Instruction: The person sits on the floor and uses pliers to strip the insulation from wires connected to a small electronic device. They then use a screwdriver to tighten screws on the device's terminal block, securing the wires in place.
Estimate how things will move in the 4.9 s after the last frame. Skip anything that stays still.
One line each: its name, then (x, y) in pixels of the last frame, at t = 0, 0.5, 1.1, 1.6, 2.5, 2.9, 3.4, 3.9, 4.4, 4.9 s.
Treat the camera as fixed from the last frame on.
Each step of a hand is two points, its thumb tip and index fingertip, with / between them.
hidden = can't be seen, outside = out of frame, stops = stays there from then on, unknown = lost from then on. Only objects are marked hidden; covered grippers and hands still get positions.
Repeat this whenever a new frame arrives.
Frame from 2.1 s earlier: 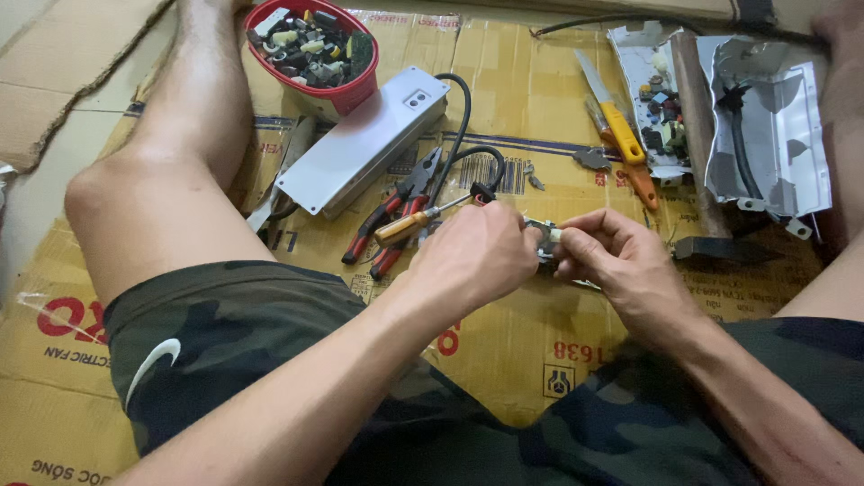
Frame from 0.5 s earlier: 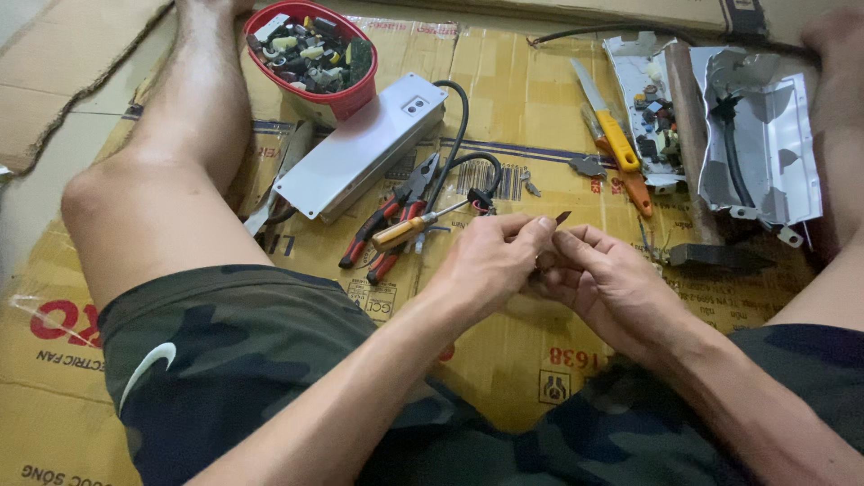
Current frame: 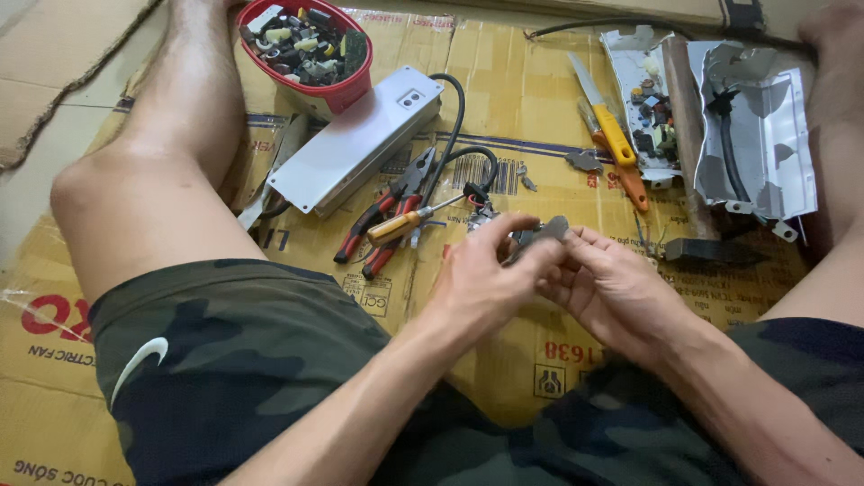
yellow utility knife: (537, 240) (526, 250) (508, 287) (462, 315) (503, 223) (415, 276) (338, 199) (320, 231) stops
small cream-colored component: hidden hidden hidden hidden (532, 235) (466, 152) hidden hidden hidden hidden
left hand: (556, 246)/(542, 221) (546, 251)/(538, 228) (535, 244)/(527, 225) (481, 208)/(473, 205) (527, 236)/(520, 223) (467, 162)/(459, 178) (375, 101)/(368, 109) (442, 229)/(426, 208) (456, 241)/(459, 234) (468, 248)/(474, 265)
right hand: (560, 222)/(549, 233) (556, 232)/(547, 243) (552, 226)/(540, 236) (553, 223)/(553, 231) (543, 228)/(531, 227) (527, 153)/(524, 171) (514, 266)/(534, 217) (509, 259)/(502, 211) (491, 253)/(509, 216) (504, 259)/(510, 220)

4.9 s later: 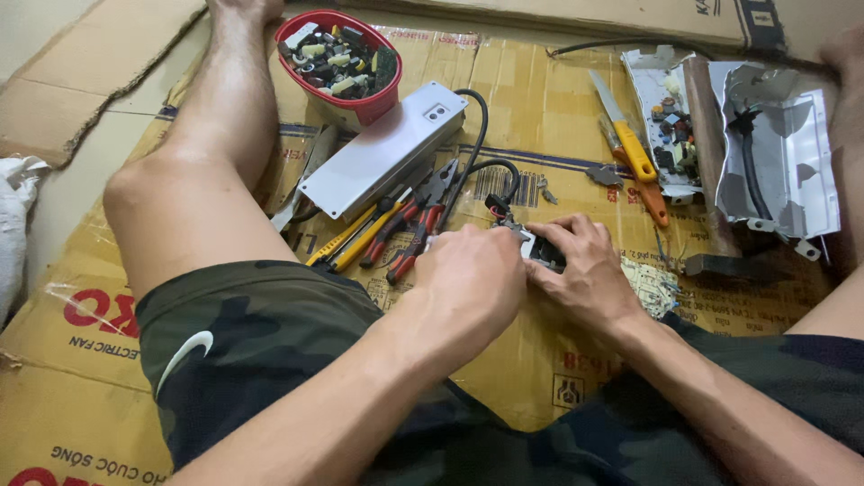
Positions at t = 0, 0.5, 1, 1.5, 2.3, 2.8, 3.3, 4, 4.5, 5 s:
circuit board with metal bracket: (544, 252) (543, 250) (543, 246) (545, 248) (523, 246) (524, 246) (520, 248) (540, 249) stops
left hand: (493, 256)/(498, 274) (497, 261)/(507, 268) (485, 285)/(502, 272) (500, 259)/(515, 254) (498, 269)/(501, 285) (496, 262)/(493, 276) (490, 269)/(489, 279) (489, 263)/(489, 274) (516, 237)/(497, 259) (500, 251)/(496, 271)
right hand: (524, 269)/(530, 231) (517, 267)/(528, 232) (519, 264)/(525, 227) (519, 265)/(530, 231) (521, 231)/(526, 226) (519, 224)/(521, 227) (512, 224)/(514, 217) (522, 236)/(519, 223) stops

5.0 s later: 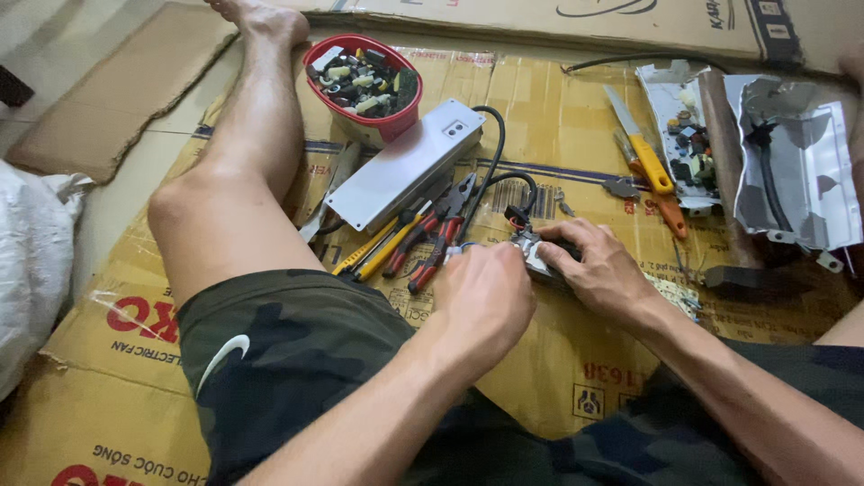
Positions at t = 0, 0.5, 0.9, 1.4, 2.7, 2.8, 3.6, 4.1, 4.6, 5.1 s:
circuit board with metal bracket: (558, 258) (556, 257) (557, 257) (546, 254) (554, 268) (555, 270) (556, 269) (557, 266) (558, 267) (560, 293)
left hand: (515, 261)/(511, 281) (503, 270)/(511, 285) (508, 291)/(514, 276) (498, 268)/(509, 269) (499, 261)/(507, 266) (504, 265)/(508, 269) (508, 264)/(514, 262) (517, 263)/(517, 263) (514, 257)/(514, 264) (521, 243)/(516, 252)
right hand: (539, 248)/(534, 238) (534, 246)/(532, 238) (536, 246)/(533, 237) (531, 242)/(530, 237) (533, 218)/(543, 227) (538, 213)/(548, 226) (536, 223)/(539, 238) (536, 221)/(546, 238) (534, 220)/(537, 234) (532, 244)/(537, 254)

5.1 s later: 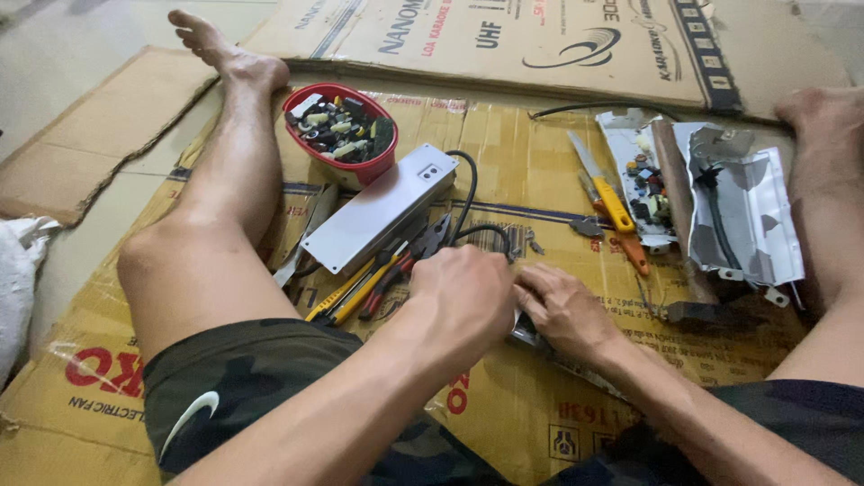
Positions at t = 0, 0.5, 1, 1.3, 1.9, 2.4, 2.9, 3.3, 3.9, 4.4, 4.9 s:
circuit board with metal bracket: (535, 335) (528, 326) (529, 330) (551, 349) (534, 338) (527, 332) stops
left hand: (494, 287)/(491, 295) (483, 285)/(478, 298) (505, 267)/(498, 282) (529, 278)/(526, 285) (475, 307)/(477, 315) (475, 312)/(474, 309) (463, 316)/(469, 316) (485, 281)/(480, 294) (475, 314)/(482, 321) (476, 289)/(464, 290) (483, 292)/(466, 291)
right hand: (507, 286)/(513, 294) (510, 287)/(516, 300) (513, 282)/(506, 285) (527, 293)/(520, 294) (496, 306)/(499, 298) (500, 280)/(510, 296) (502, 276)/(513, 296) (512, 271)/(511, 276) (500, 275)/(500, 288) (495, 282)/(501, 290) (492, 288)/(497, 285)

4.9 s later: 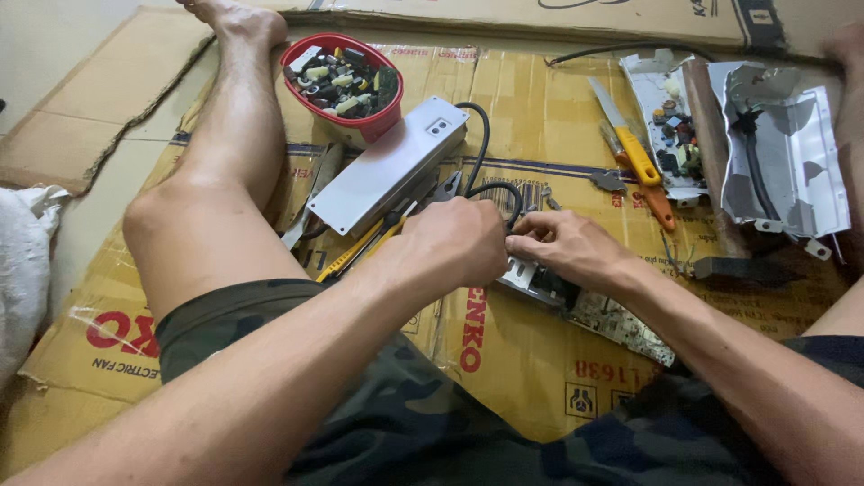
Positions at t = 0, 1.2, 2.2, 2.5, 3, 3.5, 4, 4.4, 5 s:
circuit board with metal bracket: (548, 286) (575, 300) (557, 290) (553, 292) (553, 286) (553, 285) (554, 281) (554, 281) (545, 277)
left hand: (495, 248)/(478, 248) (533, 241)/(520, 243) (506, 249)/(514, 254) (500, 251)/(507, 267) (505, 264)/(508, 267) (504, 270)/(507, 261) (501, 278)/(503, 265) (494, 277)/(499, 268) (501, 267)/(495, 266)
right hand: (506, 245)/(511, 243) (523, 275)/(524, 250) (515, 238)/(517, 239) (519, 235)/(516, 233) (524, 229)/(521, 229) (511, 232)/(514, 236) (542, 211)/(544, 228) (552, 235)/(538, 224) (523, 237)/(522, 235)

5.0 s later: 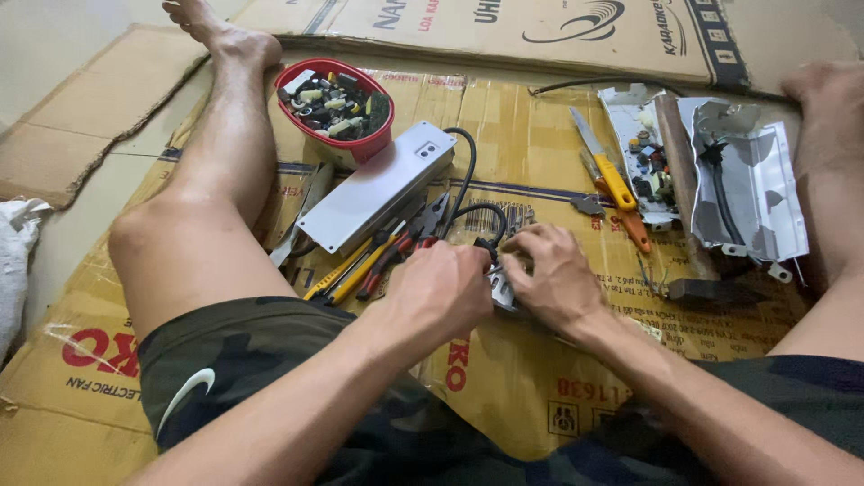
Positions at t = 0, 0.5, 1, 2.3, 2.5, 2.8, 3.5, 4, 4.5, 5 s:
left hand: (484, 287)/(479, 286) (487, 268)/(467, 271) (490, 272)/(470, 270) (491, 266)/(461, 264) (488, 262)/(460, 266) (492, 263)/(462, 265) (481, 257)/(461, 265) (479, 274)/(458, 270) (488, 267)/(471, 275) (486, 286)/(461, 280)
right hand: (506, 258)/(505, 256) (495, 264)/(498, 262) (497, 266)/(496, 261) (488, 267)/(495, 259) (489, 263)/(495, 257) (489, 265)/(494, 260) (488, 268)/(496, 268) (480, 311)/(502, 264) (499, 302)/(500, 250) (508, 302)/(513, 261)

